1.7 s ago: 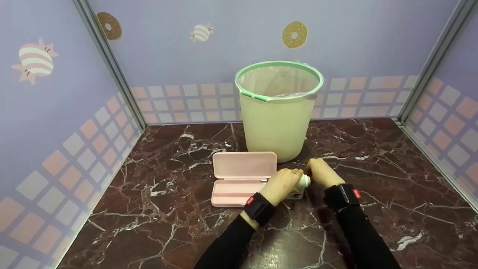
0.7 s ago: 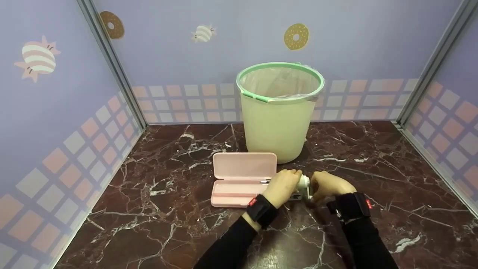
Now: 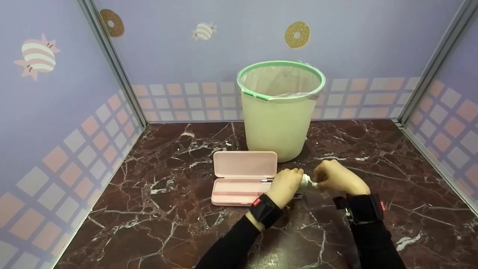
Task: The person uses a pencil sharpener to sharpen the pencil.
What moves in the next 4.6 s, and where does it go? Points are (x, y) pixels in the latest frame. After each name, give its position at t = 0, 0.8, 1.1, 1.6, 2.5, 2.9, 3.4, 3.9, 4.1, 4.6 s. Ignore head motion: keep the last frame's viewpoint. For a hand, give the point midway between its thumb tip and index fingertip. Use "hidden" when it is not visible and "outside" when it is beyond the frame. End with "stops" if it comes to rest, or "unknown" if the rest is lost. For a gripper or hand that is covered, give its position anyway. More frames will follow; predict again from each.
right hand: (314, 185) (311, 169) (308, 164) (306, 174) (308, 191) (309, 193) (313, 195) (313, 193) (313, 193) (314, 189)

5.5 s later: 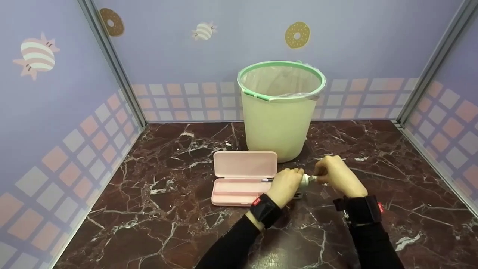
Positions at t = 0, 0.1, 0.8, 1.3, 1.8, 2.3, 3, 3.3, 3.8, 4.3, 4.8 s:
right hand: (314, 177) (313, 177) (310, 167) (309, 164) unknown

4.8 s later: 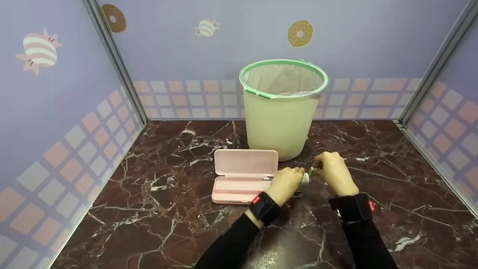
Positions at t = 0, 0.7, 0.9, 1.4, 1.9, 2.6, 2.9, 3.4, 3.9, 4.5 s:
right hand: (311, 168) (308, 162) (307, 163) (307, 168) (306, 181) (309, 191) (314, 194) (316, 184) (314, 175) (311, 167)

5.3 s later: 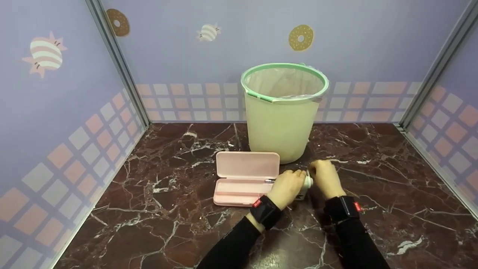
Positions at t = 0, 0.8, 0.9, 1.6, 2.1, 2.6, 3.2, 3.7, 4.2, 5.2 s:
right hand: (308, 171) (311, 189) (311, 191) (319, 190) (315, 178) (311, 165) (308, 163) (307, 176) (311, 189) (317, 184)

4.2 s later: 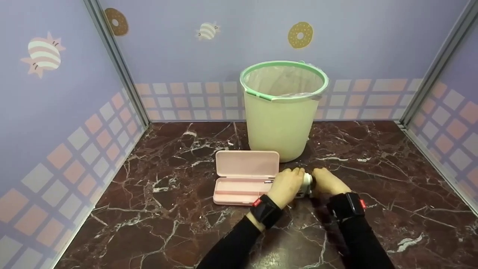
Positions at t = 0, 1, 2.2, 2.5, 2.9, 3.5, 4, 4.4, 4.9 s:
right hand: (311, 187) (317, 182) (307, 163) (307, 165) (306, 173) (311, 188) (317, 193) (318, 190) (314, 177)

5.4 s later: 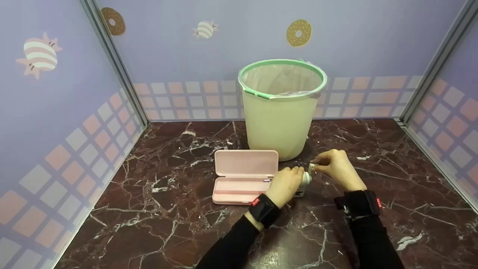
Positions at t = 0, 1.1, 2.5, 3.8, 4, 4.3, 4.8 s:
right hand: (308, 163) (306, 167) (314, 178) (307, 162) (307, 169) (308, 183) (312, 192)

